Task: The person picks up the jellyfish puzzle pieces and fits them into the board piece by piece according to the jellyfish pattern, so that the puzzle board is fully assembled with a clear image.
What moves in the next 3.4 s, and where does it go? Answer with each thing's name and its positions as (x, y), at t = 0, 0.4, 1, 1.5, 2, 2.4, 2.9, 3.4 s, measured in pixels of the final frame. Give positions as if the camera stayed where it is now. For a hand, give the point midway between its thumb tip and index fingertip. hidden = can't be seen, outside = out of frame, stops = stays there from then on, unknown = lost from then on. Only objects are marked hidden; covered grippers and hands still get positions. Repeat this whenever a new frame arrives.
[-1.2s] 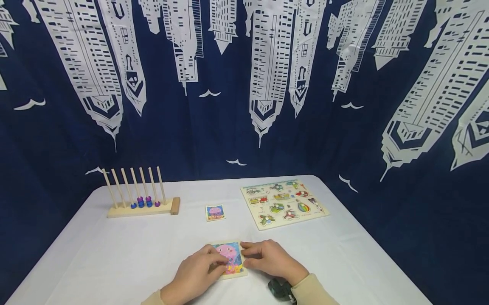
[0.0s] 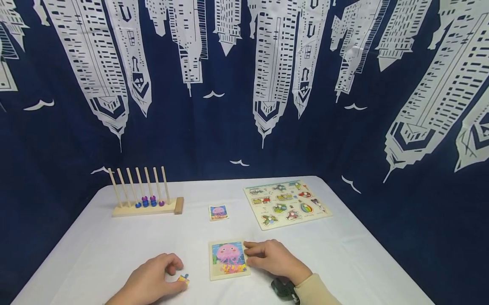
yellow and blue jigsaw piece: (183, 279) (183, 278) (182, 279) (190, 272) (213, 267) (219, 268) stops
left hand: (189, 279) (188, 282) (187, 273) (194, 266) (218, 257) (226, 261) (225, 265) (225, 266)

